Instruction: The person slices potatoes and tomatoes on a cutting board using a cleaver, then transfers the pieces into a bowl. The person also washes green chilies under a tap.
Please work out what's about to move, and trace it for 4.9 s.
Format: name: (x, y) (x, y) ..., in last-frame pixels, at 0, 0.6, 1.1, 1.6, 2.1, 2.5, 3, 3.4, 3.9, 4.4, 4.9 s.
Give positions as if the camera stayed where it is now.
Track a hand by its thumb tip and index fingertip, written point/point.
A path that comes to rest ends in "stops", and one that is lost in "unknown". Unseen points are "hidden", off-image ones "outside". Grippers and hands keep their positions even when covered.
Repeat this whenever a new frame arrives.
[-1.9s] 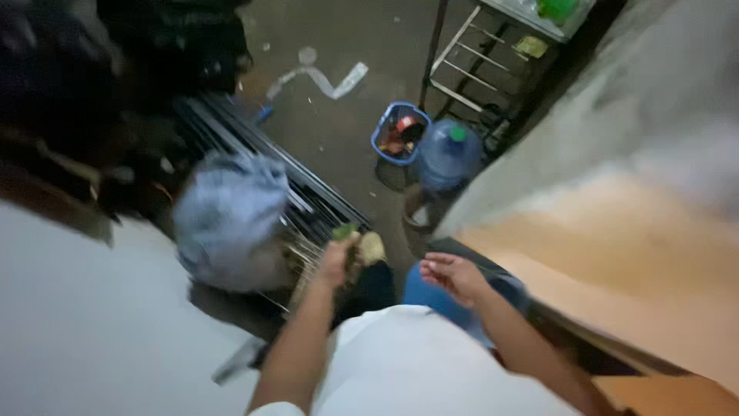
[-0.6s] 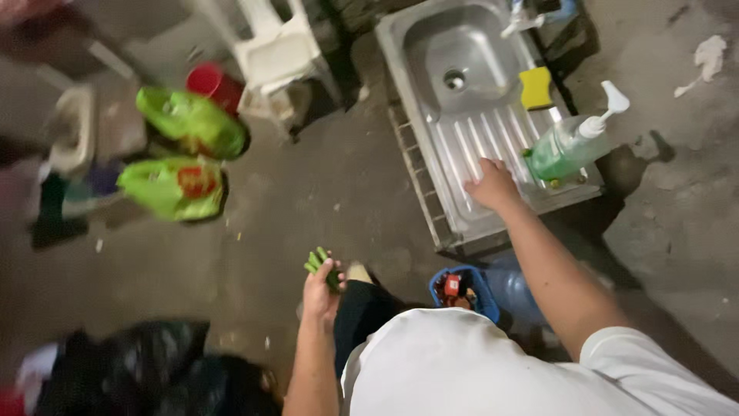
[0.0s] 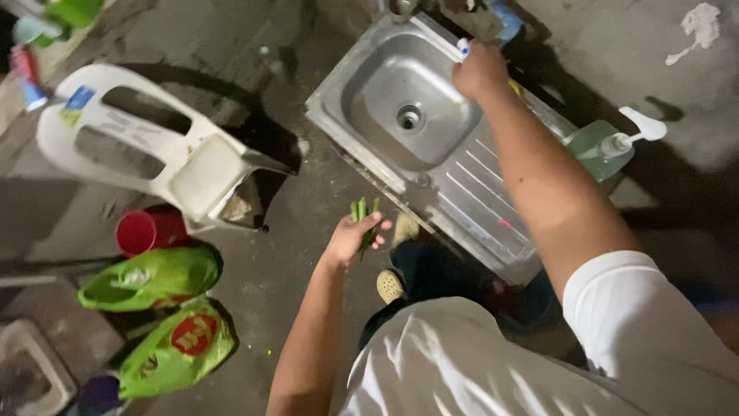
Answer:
bunch of green chilies: (365, 220) (446, 101) (443, 93) (449, 98) (443, 108) (438, 116) (438, 128) (435, 126) (451, 105) (465, 78) (588, 381)
left hand: (376, 214)/(379, 218) (462, 106)/(457, 110) (451, 90)/(451, 88) (455, 95)/(444, 83) (453, 109)/(454, 96) (408, 112)/(416, 128) (424, 83)/(428, 85) (441, 76)/(440, 59) (467, 65)/(448, 69) (383, 60)/(385, 38) (547, 313)/(558, 313)
right hand: (454, 64)/(468, 48) (484, 79)/(489, 75) (425, 125)/(433, 113) (437, 114)/(436, 112) (455, 109)/(445, 108) (459, 98)/(443, 96) (454, 112)/(448, 112) (449, 106)/(446, 101) (447, 100)/(455, 98) (469, 113)/(476, 102) (571, 377)/(588, 373)

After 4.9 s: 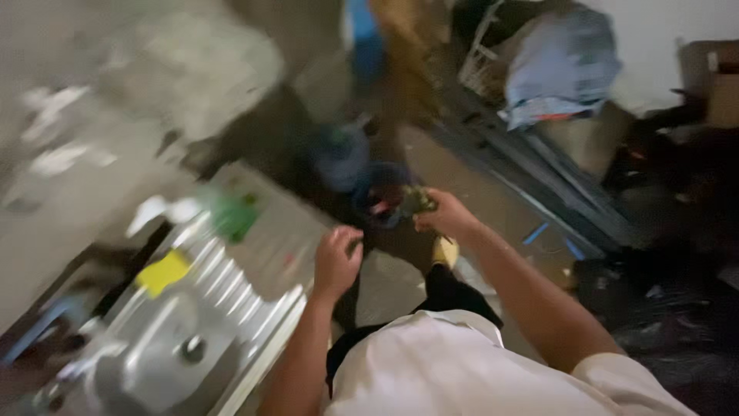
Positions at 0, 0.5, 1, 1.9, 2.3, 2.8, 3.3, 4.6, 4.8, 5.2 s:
bunch of green chilies: (417, 201) (587, 36) outside outside outside outside outside outside outside outside
left hand: (360, 246)/(358, 236) (467, 52)/(465, 46) outside outside outside outside outside outside outside outside
right hand: (415, 219)/(411, 198) (574, 42)/(561, 33) outside outside outside outside outside outside outside outside

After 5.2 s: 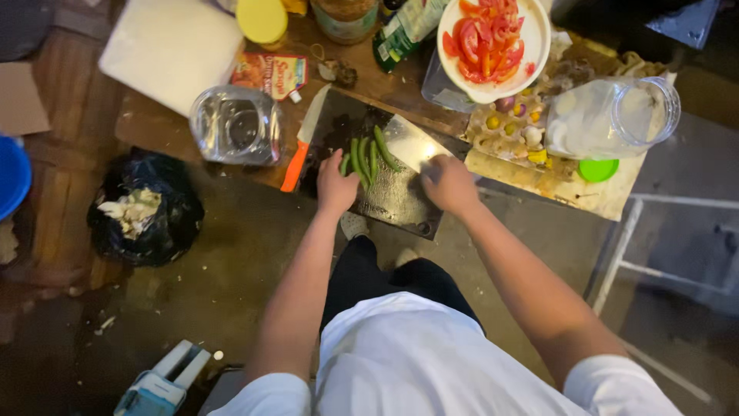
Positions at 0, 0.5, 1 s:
few green chilies: (345, 165) (361, 160) (350, 169)
steel cleaver with black handle: (415, 147) (439, 159) (447, 178)
left hand: (353, 173)/(339, 148) (373, 169)/(367, 160) (407, 177)/(407, 157)
right hand: (425, 178)/(433, 162) (459, 208)/(465, 179) (459, 219)/(465, 214)

